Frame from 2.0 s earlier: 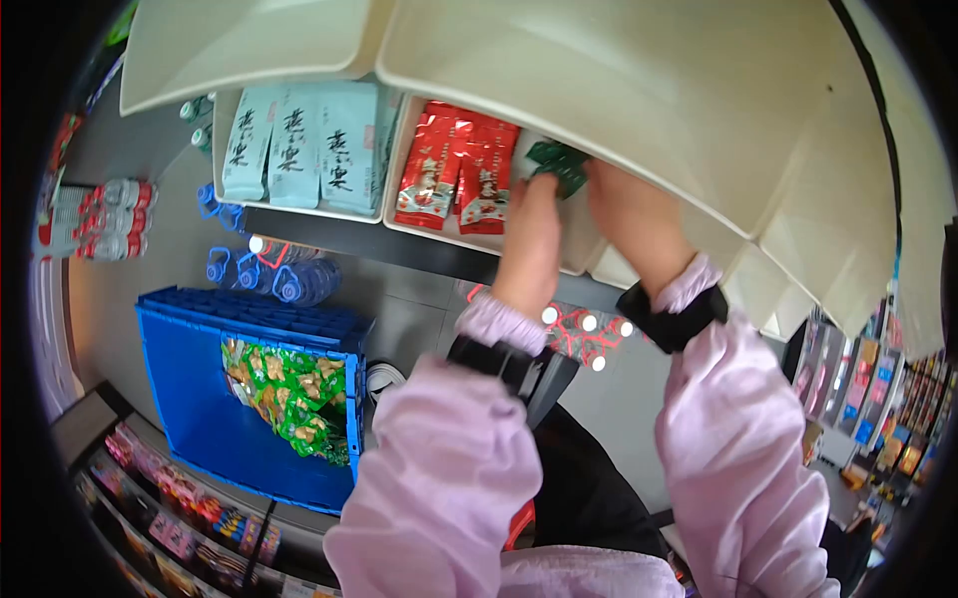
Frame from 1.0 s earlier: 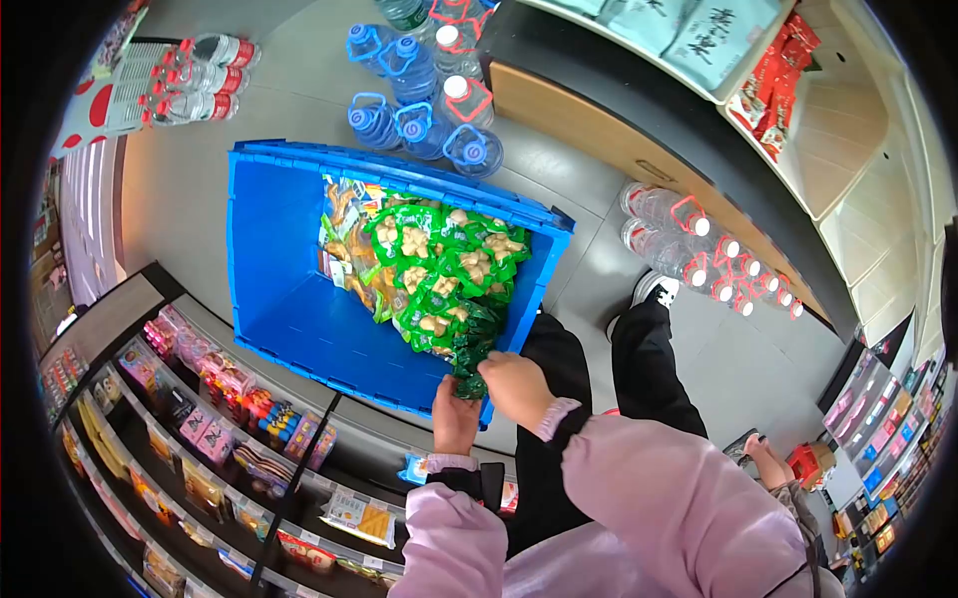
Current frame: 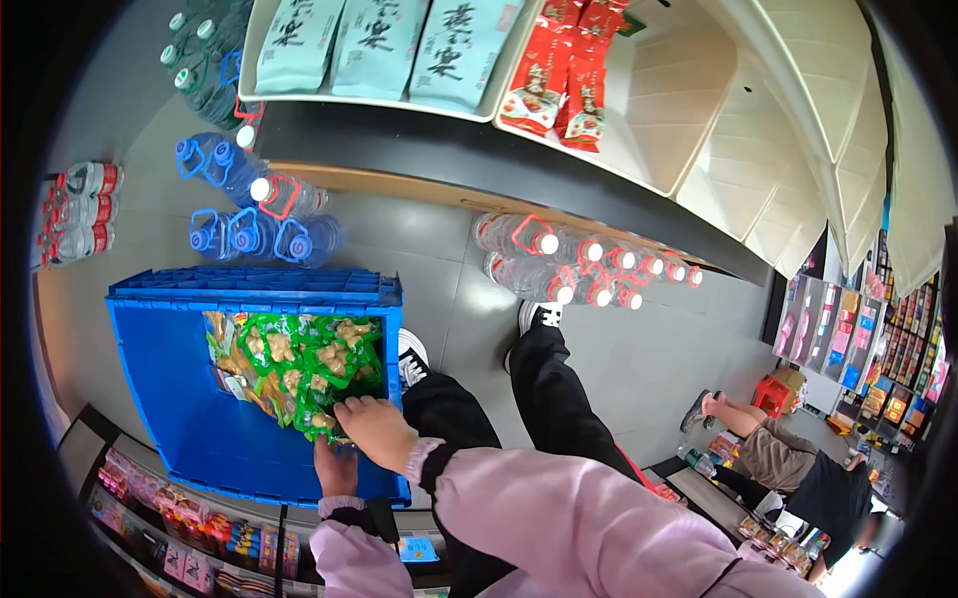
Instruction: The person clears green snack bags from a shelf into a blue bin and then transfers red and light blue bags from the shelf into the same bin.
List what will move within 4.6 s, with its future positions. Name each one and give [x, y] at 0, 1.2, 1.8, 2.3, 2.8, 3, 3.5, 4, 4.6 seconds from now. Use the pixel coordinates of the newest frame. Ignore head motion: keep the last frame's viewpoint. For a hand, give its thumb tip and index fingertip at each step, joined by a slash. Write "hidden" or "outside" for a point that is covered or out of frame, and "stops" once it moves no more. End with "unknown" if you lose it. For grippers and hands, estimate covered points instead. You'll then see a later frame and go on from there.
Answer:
small bunch of dark green snack bags: [630, 24] hidden [624, 29] [657, 78] [503, 382] [418, 436] [342, 407] hidden hidden
left hand: [322, 434]/[327, 425] [628, 134]/[592, 98] [623, 131]/[590, 100] [643, 179]/[612, 143] [486, 389]/[484, 359] [405, 445]/[406, 431] [348, 402]/[349, 411] [363, 409]/[362, 418] [378, 410]/[360, 396]
right hand: [356, 428]/[343, 409] [639, 36]/[642, 25] [631, 30]/[636, 21] [663, 58]/[668, 52] [527, 392]/[518, 376] [440, 434]/[440, 423] [359, 376]/[353, 355] [361, 391]/[360, 360] [424, 419]/[411, 398]

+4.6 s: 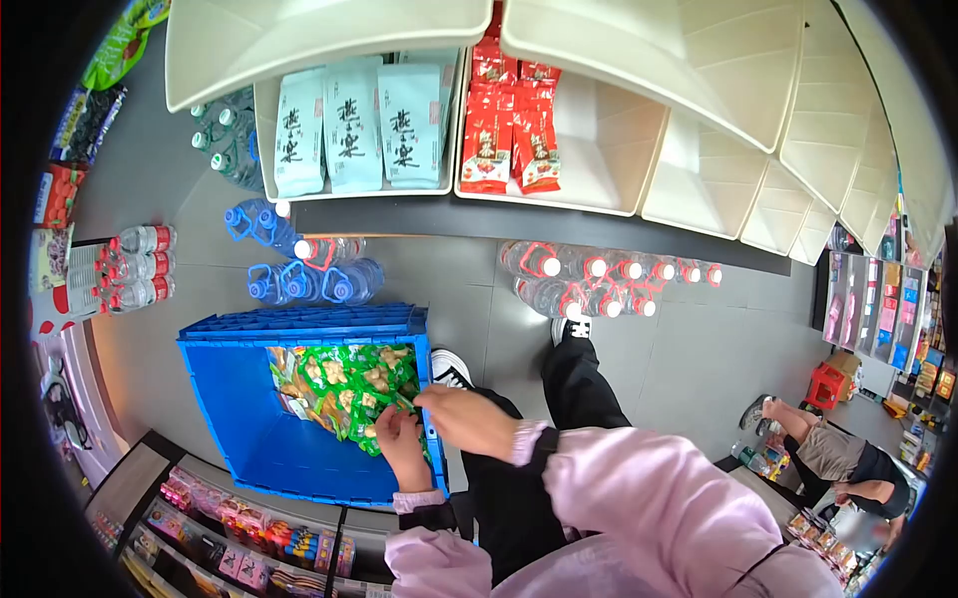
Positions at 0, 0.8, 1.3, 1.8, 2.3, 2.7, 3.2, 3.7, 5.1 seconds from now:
bunch of red snack bags: [536, 145] [536, 145] [535, 126] [541, 119] [559, 126] [601, 193] [435, 436] [358, 457] [327, 368]
left hand: [407, 416]/[394, 406] [564, 174]/[536, 147] [557, 169]/[539, 147] [560, 170]/[542, 146] [582, 178]/[562, 149] [524, 309]/[517, 277] [381, 459]/[418, 424] [340, 480]/[356, 452] [323, 369]/[318, 361]
right hand: [436, 420]/[425, 404] [554, 60]/[556, 28] [537, 81]/[544, 52] [544, 116]/[545, 88] [583, 116]/[592, 109] [649, 197]/[658, 194] [464, 442]/[457, 432] [359, 454]/[361, 451] [340, 367]/[330, 339]

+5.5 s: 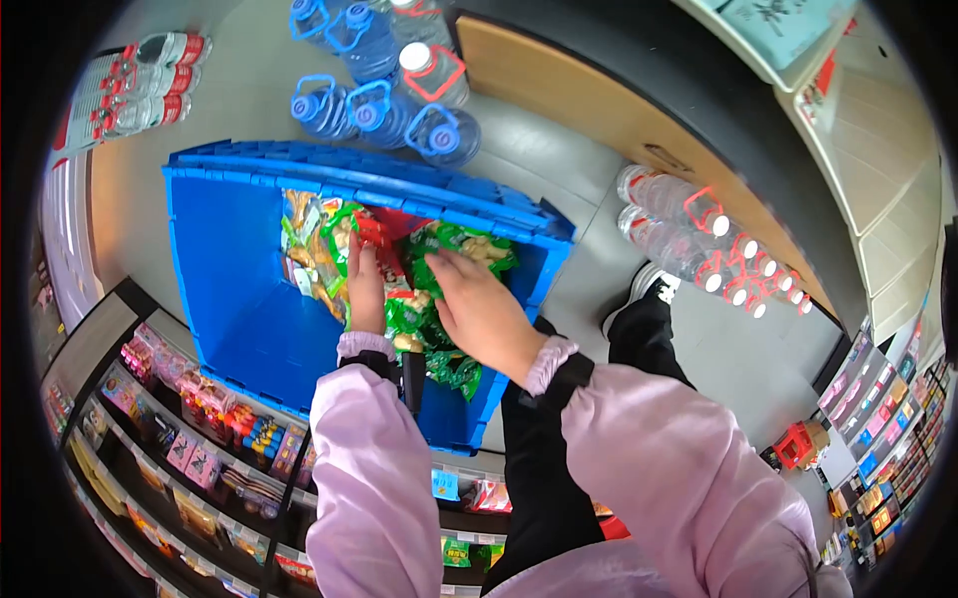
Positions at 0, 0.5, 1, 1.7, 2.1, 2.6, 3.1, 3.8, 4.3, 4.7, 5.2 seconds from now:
small bunch of red snack bags: hidden hidden hidden [861, 35] [843, 64] [796, 293] [424, 292] [399, 253] stops
bunch of red snack bags: [819, 87] [819, 87] [819, 87] [819, 87] [819, 87] [819, 87] [819, 87] [819, 87] [819, 87] [819, 87] [821, 66]
left hand: [365, 243]/[352, 229] [351, 255]/[346, 242] [484, 298]/[462, 256] [851, 191]/[843, 133] [852, 211]/[852, 162] [683, 359]/[667, 301] [411, 336]/[409, 322] [394, 296]/[389, 288] [422, 299]/[406, 278] [820, 215]/[799, 153] [849, 169]/[820, 95]
right hand: [443, 299]/[435, 254] [508, 318]/[501, 274] [780, 320]/[792, 274] unknown

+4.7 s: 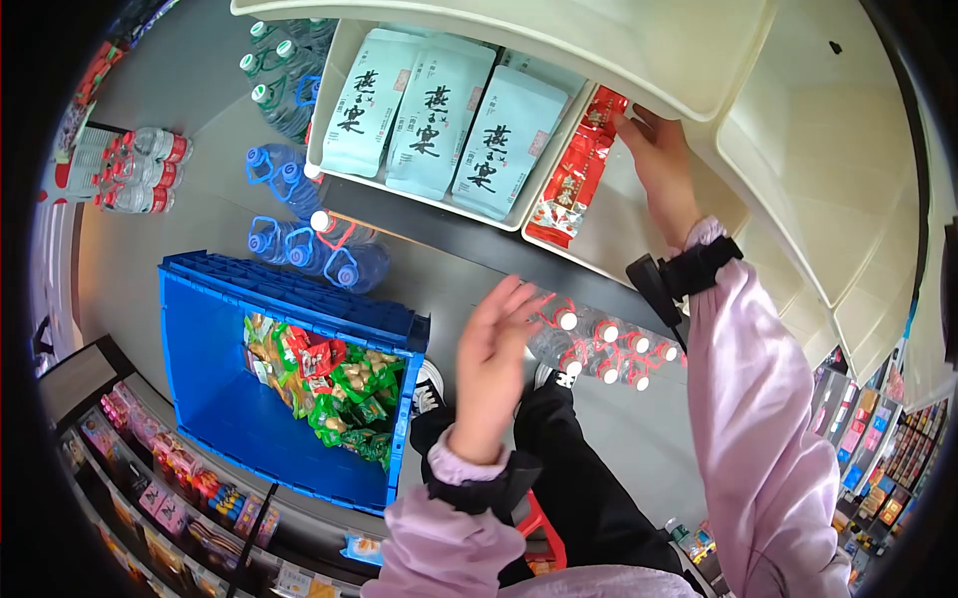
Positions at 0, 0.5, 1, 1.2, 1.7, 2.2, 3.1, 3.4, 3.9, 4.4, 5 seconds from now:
bunch of red snack bags: [570, 187] [572, 181] [576, 185] [579, 187] [590, 195] [644, 242] [334, 428] [329, 400] [351, 369] [354, 361] [354, 361]
left hand: [522, 321]/[512, 278] [564, 274]/[544, 219] [572, 263]/[551, 219] [572, 262]/[549, 220] [577, 281]/[558, 237] [544, 316]/[544, 279] [299, 426]/[321, 395] [292, 417]/[313, 395] [333, 378]/[322, 370] [329, 380]/[318, 368] [307, 380]/[297, 368]
right hand: [616, 117]/[629, 99] [599, 114]/[613, 90] [595, 156]/[604, 135] [596, 174]/[601, 156] [613, 178]/[618, 172] [690, 242]/[686, 236] [339, 419]/[340, 411] [332, 384]/[338, 383] [365, 365]/[373, 339] [460, 304]/[465, 290] [465, 278]/[461, 261]

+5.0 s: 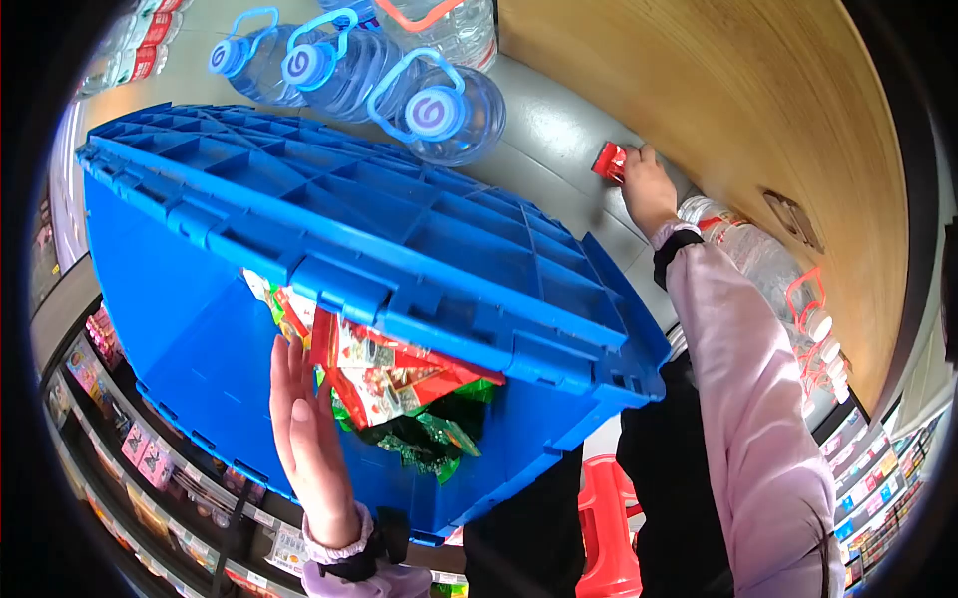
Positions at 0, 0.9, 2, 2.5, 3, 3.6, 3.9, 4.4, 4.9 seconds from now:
single red snack bag: [611, 163] [379, 471] hidden hidden hidden hidden hidden hidden hidden
small bunch of red snack bags: hidden hidden hidden hidden hidden outside [407, 493] [385, 460] [360, 570]
left hand: [293, 401]/[279, 341] [374, 472]/[354, 409] unknown
right hand: [632, 180]/[630, 151] [441, 491]/[435, 428] unknown

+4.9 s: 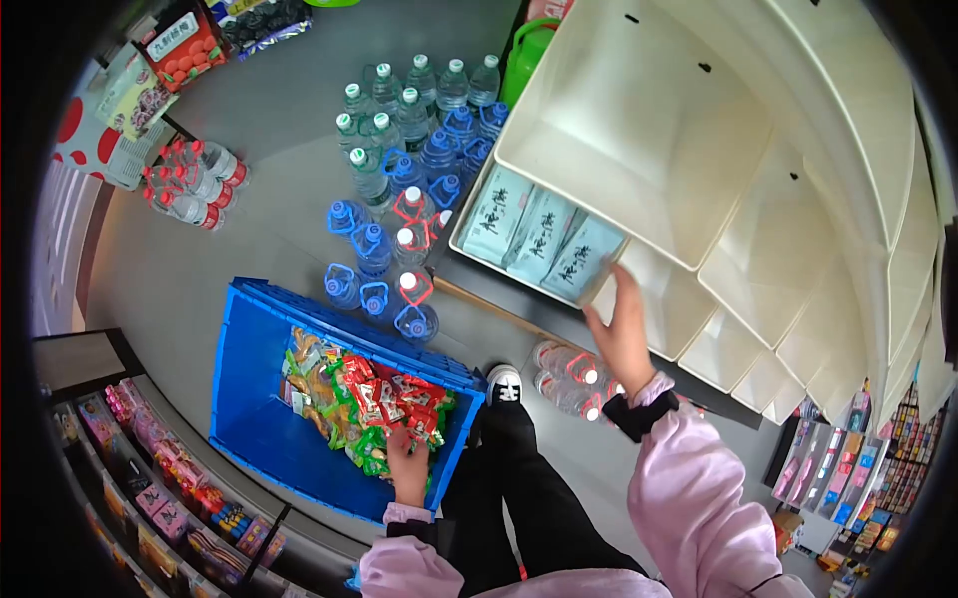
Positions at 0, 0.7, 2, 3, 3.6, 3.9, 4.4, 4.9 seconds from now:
bunch of light blue snack bags: [582, 259] [573, 251] [582, 256] [588, 251] [498, 358] [376, 444] [336, 440] [337, 425]
left hand: [424, 442]/[403, 425] [584, 294]/[561, 264] [579, 304]/[559, 276] [590, 328]/[575, 301] [441, 433]/[453, 402] [353, 484]/[369, 466] [328, 472]/[343, 465] [340, 448]/[339, 448]
right hand: [593, 304]/[616, 265] [573, 218]/[590, 194] [608, 244]/[618, 223] [642, 280]/[635, 264] [562, 402]/[549, 384] [402, 457]/[395, 449] [341, 439]/[341, 437] [350, 441]/[349, 436]

